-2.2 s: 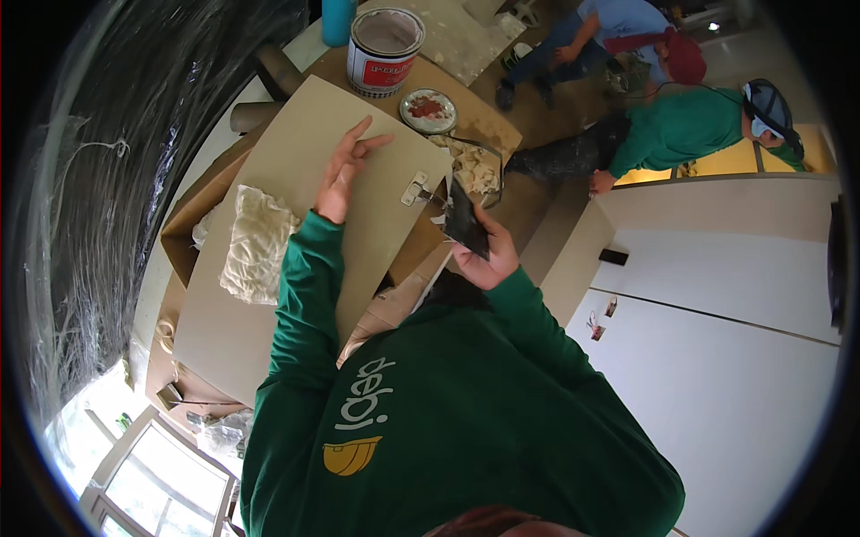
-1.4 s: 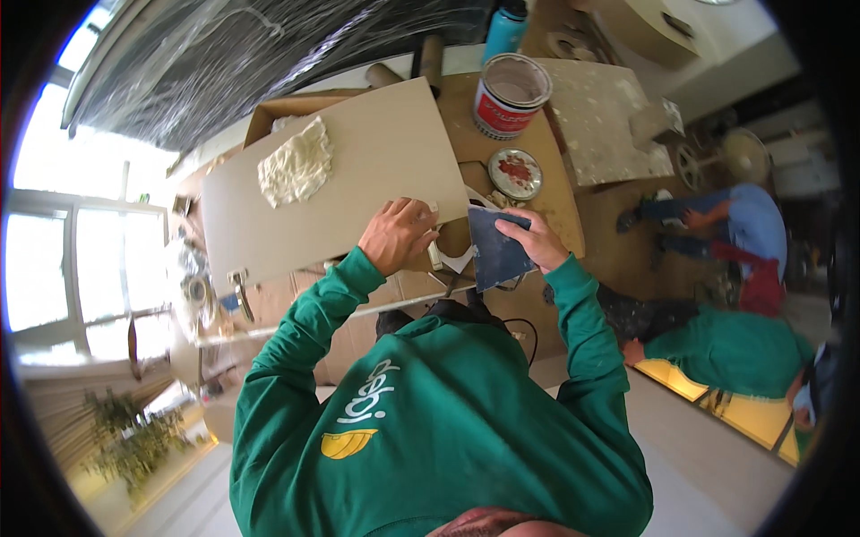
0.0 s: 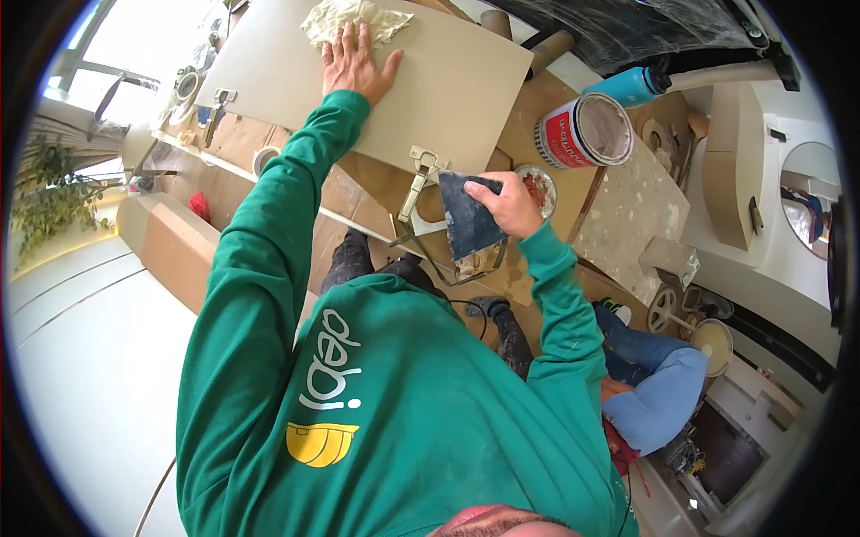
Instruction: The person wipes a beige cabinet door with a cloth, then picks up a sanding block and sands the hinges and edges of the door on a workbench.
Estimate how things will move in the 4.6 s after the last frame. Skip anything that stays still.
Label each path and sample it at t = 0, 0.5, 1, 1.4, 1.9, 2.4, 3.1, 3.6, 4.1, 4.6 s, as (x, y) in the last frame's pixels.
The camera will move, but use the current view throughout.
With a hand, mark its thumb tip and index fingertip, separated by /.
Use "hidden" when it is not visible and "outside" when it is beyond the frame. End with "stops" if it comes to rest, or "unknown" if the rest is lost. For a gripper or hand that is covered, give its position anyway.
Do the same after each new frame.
dark blue putty scraper: (469, 215) (472, 222) (459, 220) (460, 220) (473, 210) (475, 212) (469, 215) (481, 209) (487, 197) (479, 199)
right hand: (465, 185)/(468, 185) (472, 194)/(463, 186) (466, 191)/(456, 184) (467, 187)/(457, 187) (472, 182)/(467, 173) (472, 182)/(468, 177) (468, 187)/(461, 183) (477, 182)/(470, 172) (471, 173)/(466, 164) (465, 173)/(462, 165)

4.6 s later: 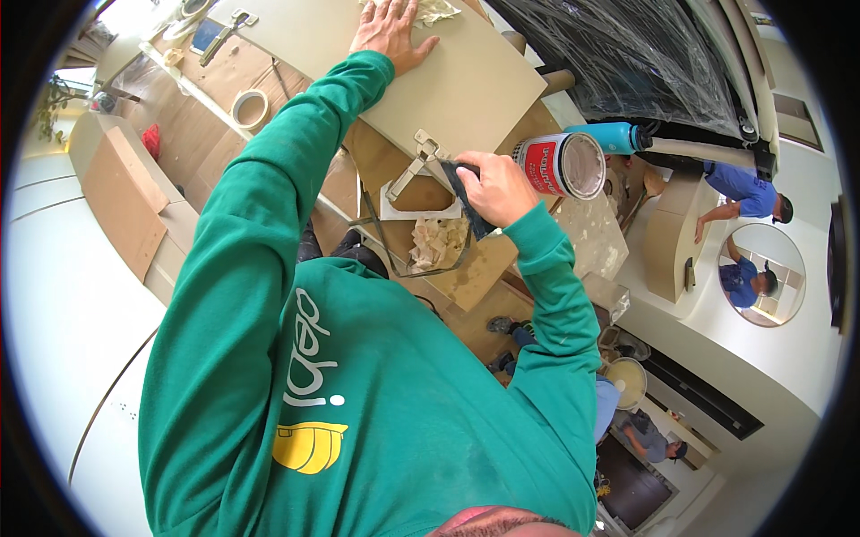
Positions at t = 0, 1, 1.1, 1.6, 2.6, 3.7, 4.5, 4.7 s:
dark blue putty scraper: (466, 199) (444, 211) (441, 210) (456, 217) (446, 212) (468, 198) (472, 205) (464, 207)
right hand: (462, 171)/(458, 163) (459, 186)/(452, 177) (458, 185)/(451, 177) (471, 191)/(463, 184) (461, 185)/(457, 181) (465, 169)/(462, 162) (470, 170)/(463, 170) (471, 175)/(457, 173)

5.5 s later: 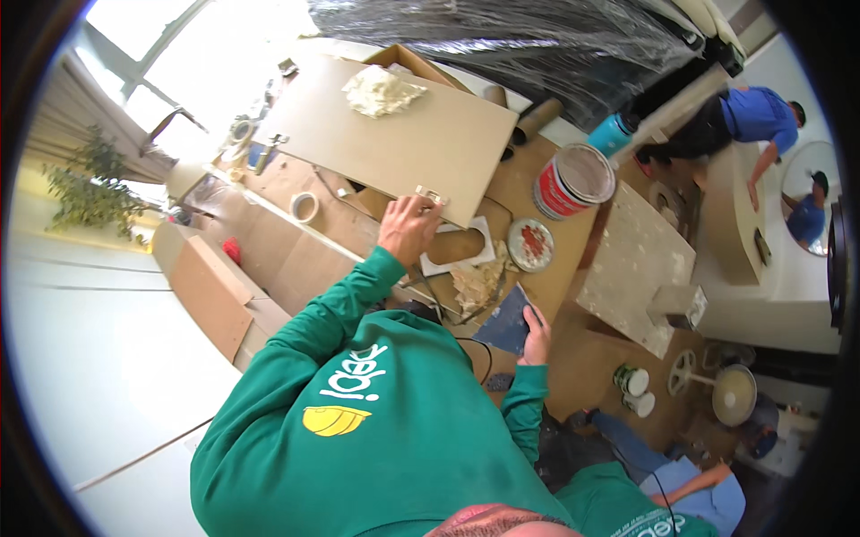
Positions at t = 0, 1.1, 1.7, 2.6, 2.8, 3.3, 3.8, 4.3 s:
dark blue putty scraper: (507, 322) (508, 324) (534, 329) (528, 327) (528, 320) (520, 304) (510, 307) (507, 300)
left hand: (438, 222)/(440, 209) (439, 204)/(433, 198) (451, 274)/(444, 270) (445, 205)/(437, 204) (442, 205)/(436, 204) (446, 207)/(443, 202) (445, 215)/(442, 208) (433, 206)/(432, 203)
right hand: (530, 307)/(526, 302) (533, 302)/(529, 296) (558, 315)/(551, 308) (552, 313)/(545, 306) (553, 306)/(546, 299) (547, 287)/(540, 280) (538, 290)/(532, 283) (526, 285)/(524, 280)

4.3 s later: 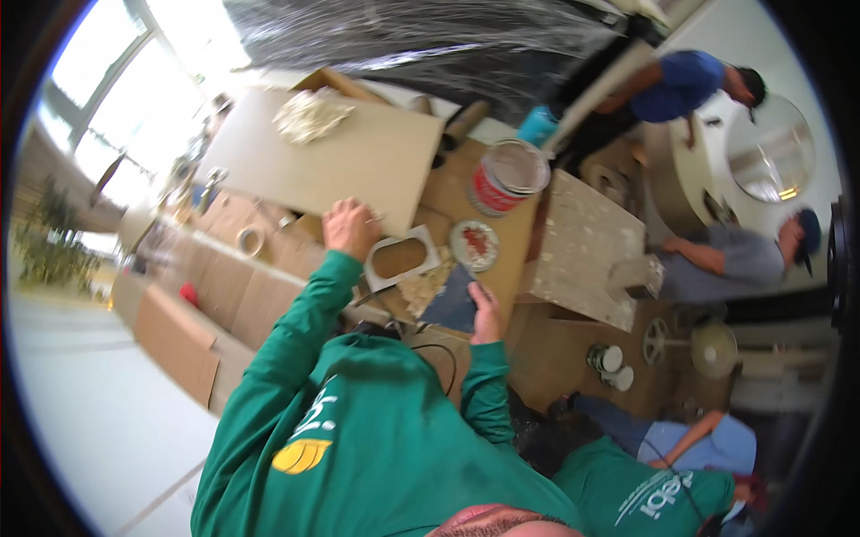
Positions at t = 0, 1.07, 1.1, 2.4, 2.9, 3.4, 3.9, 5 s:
dark blue putty scraper: (453, 301) (493, 320) (494, 321) (484, 312) (485, 316) (475, 311) stops
left hand: (369, 222)/(367, 219) (372, 219)/(363, 214) (372, 219)/(363, 214) (366, 216)/(359, 217) (371, 217)/(370, 207) (365, 239)/(366, 236) (292, 289)/(301, 271) (240, 281)/(237, 274)
right hand: (473, 283)/(470, 279) (510, 307)/(503, 301) (511, 308)/(505, 303) (488, 306)/(503, 304) (484, 315)/(504, 317) (450, 361)/(462, 366) (418, 327)/(436, 321) (368, 198)/(395, 168)

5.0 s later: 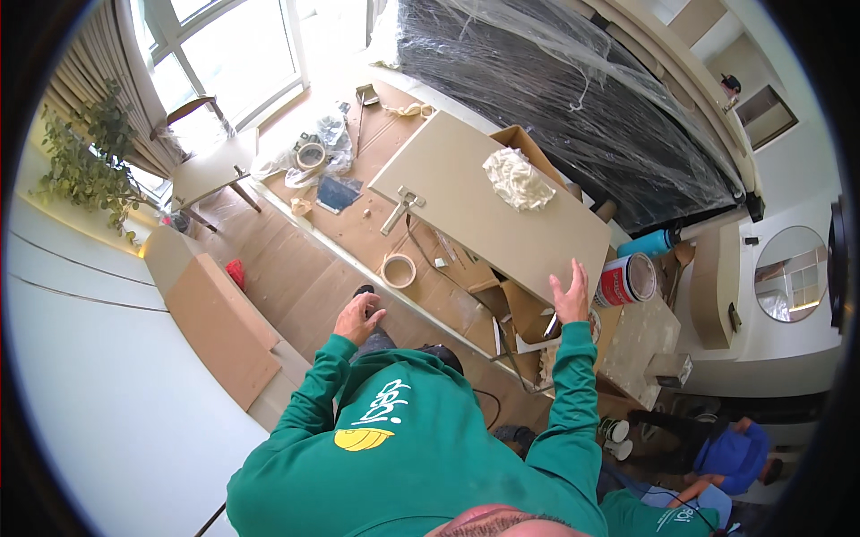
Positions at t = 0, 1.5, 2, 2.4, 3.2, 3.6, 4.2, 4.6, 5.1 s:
crumpled cream cloth: (519, 179) (359, 143) (356, 134) stops
folded gray sandpaper strip: hidden hidden hidden hidden hidden (482, 316) (464, 322) (434, 295) (373, 212)
left hand: (383, 312)/(377, 302) (337, 134)/(333, 138) (310, 168)/(307, 167) (277, 217)/(273, 213) (308, 209)/(305, 204) (326, 167)/(325, 162) (451, 344)/(480, 307) (412, 319)/(430, 293) (338, 206)/(361, 213)
right hand: (551, 278)/(575, 258) (380, 318)/(398, 320) (466, 323)/(479, 323) (496, 307)/(501, 308) (496, 298)/(501, 300) (483, 331)/(483, 337) (487, 328)/(484, 326) (425, 295)/(455, 271) (347, 193)/(379, 181)

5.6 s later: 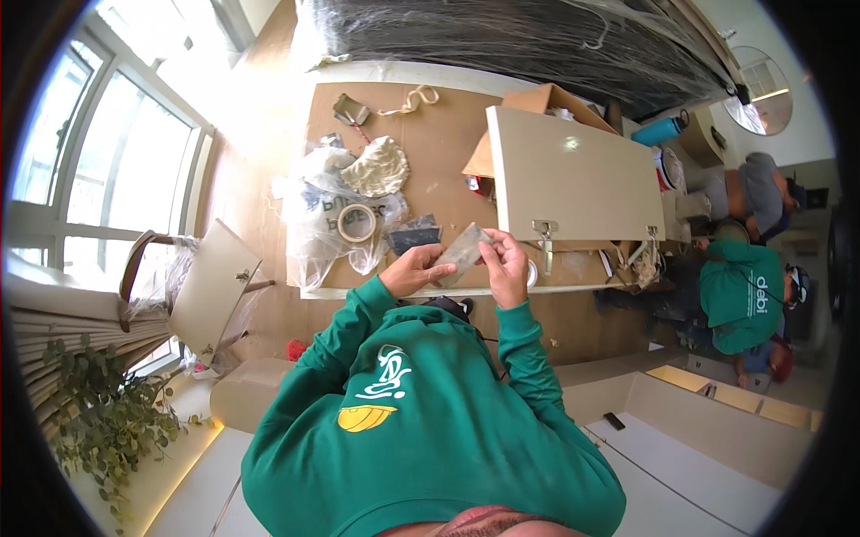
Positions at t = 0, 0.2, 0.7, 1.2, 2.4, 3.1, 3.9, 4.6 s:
folded gray sandpaper strip: (461, 254) (459, 251) (427, 215) (427, 215) hidden hidden hidden hidden
small gray-green sandpaper scrap: (331, 141) (331, 141) (330, 144) (352, 112) hidden hidden hidden hidden
left hand: (452, 269)/(458, 258) (373, 164)/(371, 159) (337, 150)/(327, 138) (339, 108)/(340, 97) (549, 187)/(547, 161) (622, 193)/(620, 166) (621, 120)/(616, 105) (594, 108)/(582, 83)
right hand: (481, 243)/(481, 232) (482, 252)/(490, 235) (488, 304)/(489, 294) (464, 283)/(463, 272) (595, 359)/(593, 353) (620, 371)/(616, 369) (650, 341)/(649, 338) (622, 377)/(621, 379)

